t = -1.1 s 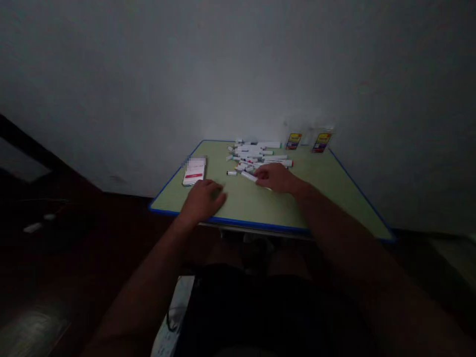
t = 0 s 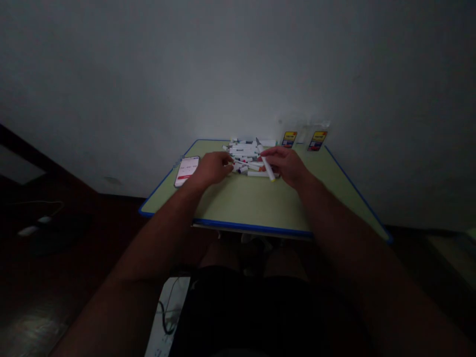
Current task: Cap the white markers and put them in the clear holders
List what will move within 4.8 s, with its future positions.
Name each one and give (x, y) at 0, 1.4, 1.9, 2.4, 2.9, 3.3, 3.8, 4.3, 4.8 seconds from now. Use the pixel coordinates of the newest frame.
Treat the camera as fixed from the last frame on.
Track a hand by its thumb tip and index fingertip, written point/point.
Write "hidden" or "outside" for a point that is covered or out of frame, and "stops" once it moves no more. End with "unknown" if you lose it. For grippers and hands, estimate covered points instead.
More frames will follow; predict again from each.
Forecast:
white marker with yellow end: (269, 169) (264, 169) (266, 162) (281, 148) (281, 149) (275, 150) stops
left hand: (232, 167)/(232, 163) (241, 157)/(242, 157) (243, 151)/(241, 155) (242, 156)/(239, 154) (242, 160)/(242, 156) (243, 162)/(240, 155) (243, 161)/(241, 155) (241, 159)/(241, 155) (238, 158)/(238, 152)
right hand: (262, 159)/(262, 156) (260, 162)/(260, 157) (257, 164)/(261, 150) (263, 148)/(265, 150) (267, 147)/(269, 150) (274, 141)/(277, 147) (275, 143)/(280, 146) (273, 143)/(280, 148) (276, 143)/(285, 148)

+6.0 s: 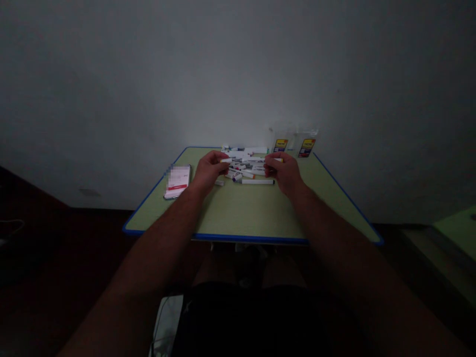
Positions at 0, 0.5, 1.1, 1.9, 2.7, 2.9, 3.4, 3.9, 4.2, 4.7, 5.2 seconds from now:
white marker with yellow end: (260, 160) (259, 160) (252, 161) stops

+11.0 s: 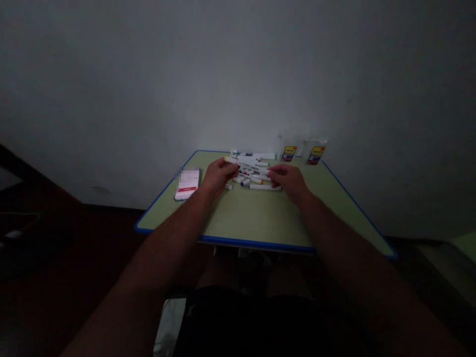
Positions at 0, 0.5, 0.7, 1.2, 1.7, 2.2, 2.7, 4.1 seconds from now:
white marker with yellow end: (248, 167) (245, 168) (244, 168) (241, 168) (237, 173) (240, 176) (246, 180) (263, 167)
white cap with yellow tip: (230, 160) (228, 156) (228, 156) (226, 155) (235, 154) (252, 160) (262, 170) (280, 164)
left hand: (239, 166)/(237, 163) (243, 167)/(240, 166) (242, 166)/(239, 167) (238, 165)/(239, 165) (238, 164)/(239, 165) (246, 167)/(243, 170) (251, 175)/(249, 176) (241, 174)/(242, 170)
right hand: (266, 174)/(268, 172) (259, 182)/(264, 179) (258, 182)/(264, 180) (260, 179)/(263, 181) (261, 177)/(265, 180) (262, 174)/(266, 177) (263, 173)/(263, 167) (281, 162)/(284, 161)

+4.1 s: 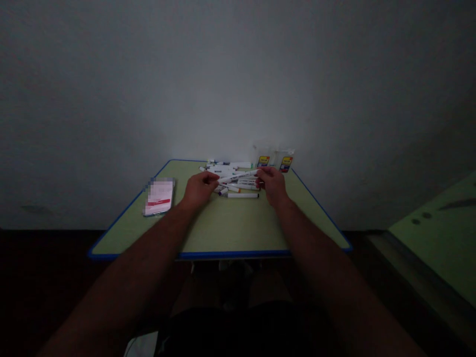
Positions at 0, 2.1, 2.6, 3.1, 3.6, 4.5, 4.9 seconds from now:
white marker with yellow end: (239, 176) (284, 157) (284, 158) stops
white cap with yellow tip: (254, 173) hidden hidden hidden hidden (282, 148) (282, 148)
left hand: (218, 183)/(219, 179) (219, 187)/(221, 185) (219, 187)/(222, 184) (219, 187)/(223, 185) (219, 187)/(221, 185) (197, 176)/(202, 173) (197, 178)/(202, 176)
right hand: (256, 170)/(258, 170) (282, 146)/(284, 142) unknown

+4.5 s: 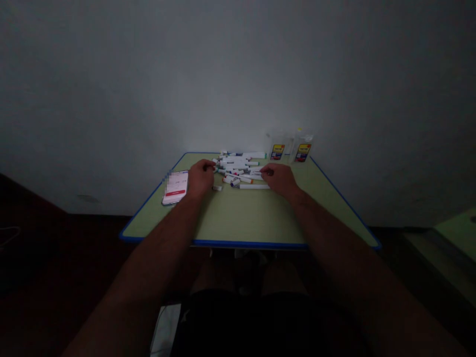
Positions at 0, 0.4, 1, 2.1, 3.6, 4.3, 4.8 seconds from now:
white marker with black end: (254, 186) (254, 186) (253, 186) (253, 178) (263, 171) stops
left hand: (210, 167)/(215, 165) (210, 170)/(215, 167) (210, 172)/(215, 170) (209, 174)/(214, 170) (221, 177)/(222, 178) (220, 189)/(221, 187) (225, 176)/(222, 175)
right hand: (263, 175)/(259, 172) (260, 179)/(256, 176) (258, 185)/(253, 181) (260, 183)/(255, 177) (263, 171)/(262, 166) stops

